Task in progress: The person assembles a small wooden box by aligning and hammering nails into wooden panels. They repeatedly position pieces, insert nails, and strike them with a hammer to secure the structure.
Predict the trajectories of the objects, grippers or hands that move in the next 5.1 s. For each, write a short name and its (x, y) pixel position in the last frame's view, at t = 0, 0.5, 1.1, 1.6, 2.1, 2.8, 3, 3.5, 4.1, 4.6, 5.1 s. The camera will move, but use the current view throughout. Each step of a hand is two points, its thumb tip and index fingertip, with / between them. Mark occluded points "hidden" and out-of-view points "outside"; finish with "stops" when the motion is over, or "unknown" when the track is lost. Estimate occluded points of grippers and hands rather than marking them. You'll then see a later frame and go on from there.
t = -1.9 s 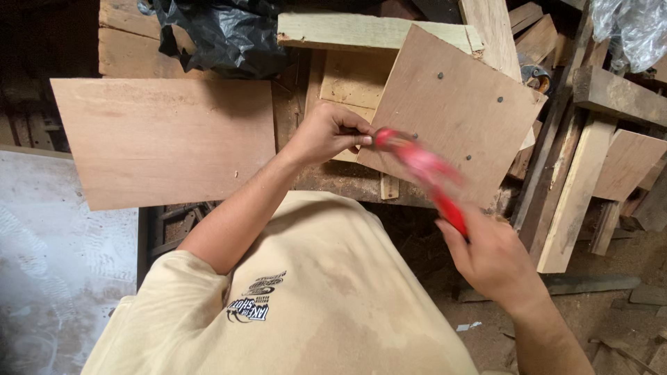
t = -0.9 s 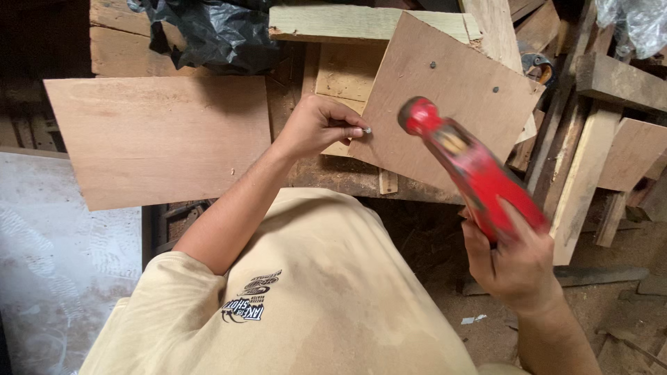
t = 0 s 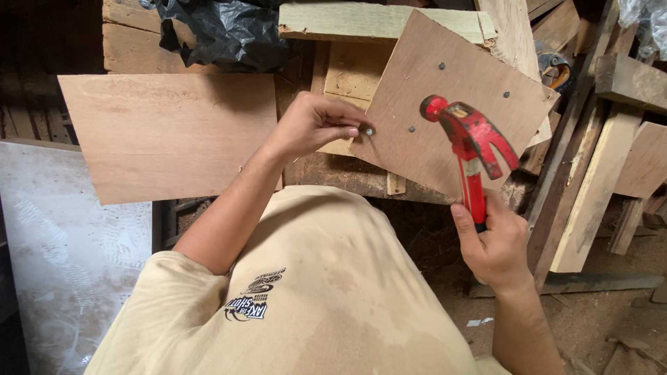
red claw hammer: (471, 172) (479, 161) (485, 160) (486, 167) (486, 162) (550, 180) (577, 171) (545, 165) (469, 137) (442, 122) (443, 167)
wooden box with square plywood base: (454, 107) (454, 107) (454, 107) (454, 107) (454, 107) (454, 107) (456, 115) (467, 124) (368, 89) (400, 126) (394, 134)
long metal nail: (368, 131) (372, 133) (377, 128) (364, 121) (355, 114) (306, 93) (324, 99) (356, 98) hidden hidden hidden
left hand: (360, 132)/(368, 120) (368, 136)/(374, 127) (372, 131)/(374, 121) (363, 128)/(365, 116) (360, 121)/(364, 119) (316, 109)/(313, 105) (340, 106)/(325, 104) (398, 141)/(361, 108) (356, 168)/(328, 180) (339, 201)/(342, 203) (337, 229)/(332, 236)
right hand: (456, 205)/(467, 198) (451, 200)/(468, 195) (452, 196)/(466, 193) (452, 202)/(466, 198) (456, 200)/(468, 195) (483, 203)/(512, 197) (502, 193)/(543, 175) (496, 185)/(513, 180) (453, 149)/(461, 150) (436, 138)/(454, 133) (419, 172)/(413, 168)

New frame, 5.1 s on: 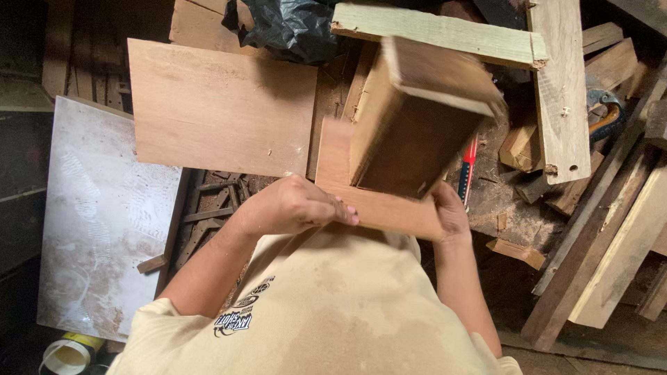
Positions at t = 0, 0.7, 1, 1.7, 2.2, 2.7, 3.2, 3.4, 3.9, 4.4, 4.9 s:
wooden box with square plywood base: (412, 135) (436, 112) (439, 126) (425, 121) stops
rectangular plywood panel: (222, 110) (222, 110) (222, 110) (225, 104) (205, 92) (193, 59) (152, 47) (161, 49) (171, 47) (200, 51) (232, 51)
long metal nail: hidden hidden hidden hidden (102, 120) hidden hidden hidden (74, 57) (79, 44) (79, 34)
left hand: (338, 217)/(332, 223) (360, 180)/(362, 178) (364, 175)/(365, 174) (149, 119)/(128, 118) (126, 102)/(114, 116) (121, 54)/(110, 67) (103, 59)/(99, 60) (98, 52)/(96, 67) (100, 43)/(92, 65) (110, 38)/(98, 58) (112, 19)/(92, 45)
right hand: (434, 182)/(429, 178) (457, 131)/(454, 132) (518, 128)/(506, 121) (355, 225)/(365, 217) (310, 129)/(331, 106) (334, 93)/(338, 84) (318, 96)/(316, 90) (317, 108)/(318, 101) (325, 121)/(326, 120) (330, 126)/(330, 119) (334, 129)/(339, 119)

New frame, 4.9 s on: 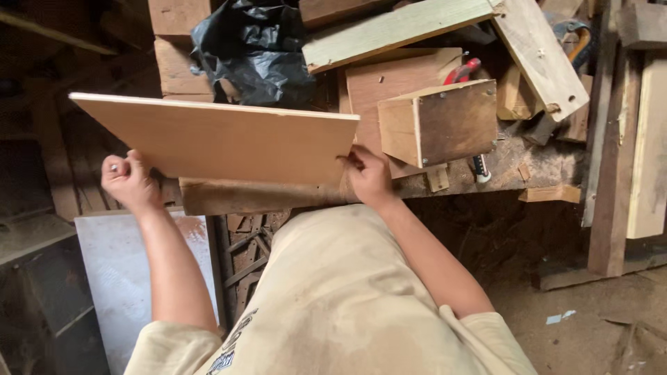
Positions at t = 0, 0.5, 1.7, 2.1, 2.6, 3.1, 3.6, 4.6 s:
rectangular plywood panel: (231, 140) (339, 124) (510, 105) (508, 111) (498, 107) (514, 109) (389, 172) (418, 189)
long metal nail: (114, 168) (137, 111) (276, 130) (263, 127) (264, 121) (228, 122) (188, 166) (217, 204)
left hand: (133, 145)/(125, 171) (175, 103)/(153, 125) (323, 128)/(297, 144) (312, 118)/(288, 134) (307, 116)/(282, 130) (263, 113)/(247, 125) (225, 152)/(208, 168) (252, 212)/(233, 216)
right hand: (341, 159)/(342, 148) (422, 168)/(416, 159) (569, 39)/(557, 30) (552, 37)/(540, 26) (556, 41)/(536, 33) (521, 148)/(529, 129) (430, 196)/(427, 186) (410, 185)/(411, 176)

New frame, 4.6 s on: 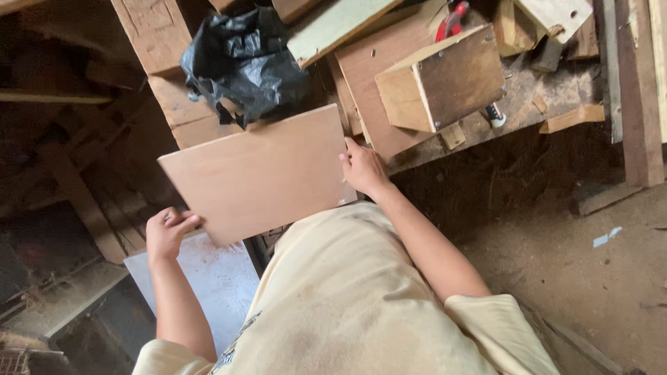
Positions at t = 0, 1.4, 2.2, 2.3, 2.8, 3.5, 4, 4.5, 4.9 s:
red claw hammer: (491, 109) (396, 85) (338, 41) stops
rectangular plywood panel: (263, 173) (179, 171) stops
pale green wooden plank: (339, 23) (293, 15) outside (313, 32) (337, 93) (342, 70) (372, 63) (258, 98) (249, 106)
long metal nail: (167, 218) hidden hidden hidden (201, 178) stops
left hand: (196, 219)/(172, 228) (209, 71)/(224, 78) (115, 155)/(130, 151) (127, 166)/(142, 161) (221, 162)/(208, 149) (248, 144)/(241, 126) (177, 159)/(205, 135) (235, 143)/(224, 123) (220, 115)/(210, 98)
right hand: (342, 158)/(344, 147) (426, 130)/(419, 116) outside outside (460, 71)/(453, 53) (422, 60)/(417, 50) (428, 44)/(425, 30) (278, 65)/(276, 23) (343, 78)/(351, 43)

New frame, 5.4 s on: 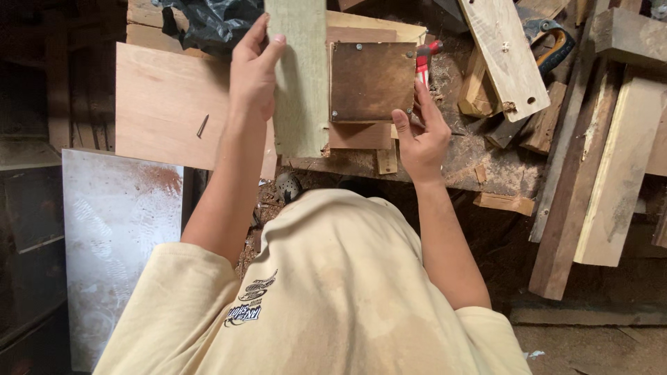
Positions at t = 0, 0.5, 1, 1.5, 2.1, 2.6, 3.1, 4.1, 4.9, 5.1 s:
wooden box with square plywood base: (369, 83) (369, 83) (369, 83) (369, 83) (369, 83) (369, 83) (369, 83) (369, 83) (369, 83) (357, 74)
pale green wooden plank: (299, 63) (252, 75) (275, 77) (282, 81) (292, 73) (277, 69) (274, 72) (271, 85) (293, 79) (292, 80)
left hand: (280, 37)/(271, 12) (242, 81)/(232, 72) (260, 73)/(261, 63) (279, 83)/(267, 50) (291, 81)/(277, 51) (307, 103)/(244, 62) (290, 104)/(238, 66) (277, 115)/(269, 87) (299, 102)/(288, 75) (300, 101)/(289, 74)
right hand: (391, 111)/(417, 77) (384, 110)/(410, 77) (381, 110)/(405, 77) (383, 106)/(406, 74) (379, 108)/(402, 74) (377, 105)/(400, 73) (380, 103)/(401, 68) (377, 104)/(398, 71) (386, 99)/(416, 68) (394, 108)/(394, 94)

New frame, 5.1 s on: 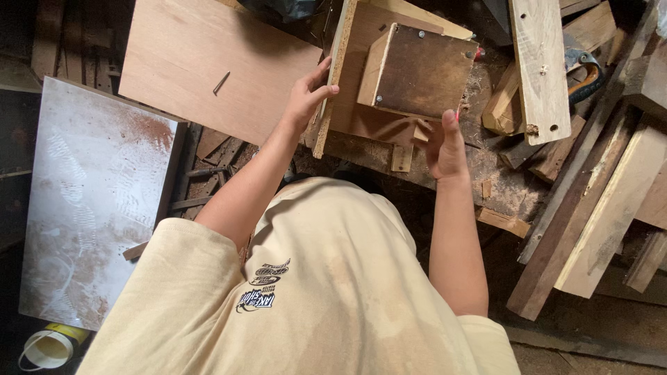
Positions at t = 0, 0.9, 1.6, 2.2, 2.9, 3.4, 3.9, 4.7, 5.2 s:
wooden box with square plywood base: (410, 75) (428, 68) (412, 63) (426, 64) (453, 93) (460, 91) (457, 85) (466, 83) (429, 79)
pale green wooden plank: (335, 63) (369, 58) (344, 42) (325, 14) outside outside stops
long metal nail: (221, 83) (221, 83) (221, 83) (221, 83) hidden hidden (239, 83) (238, 91) (238, 97)
left hand: (340, 87)/(331, 55) (379, 87)/(344, 17) (345, 64)/(323, 20) (331, 79)/(301, 39) (330, 6)/outside (250, 86)/(239, 73) (241, 92)/(242, 84) (282, 91)/(283, 84) (401, 131)/(410, 32)
right hand: (447, 121)/(436, 103) (478, 112)/(423, 89) (459, 109)/(434, 115) (504, 104)/(475, 89) (501, 150)/(493, 130) (454, 163)/(448, 154) (495, 132)/(472, 108) (498, 117)/(564, 101) (405, 137)/(499, 100)

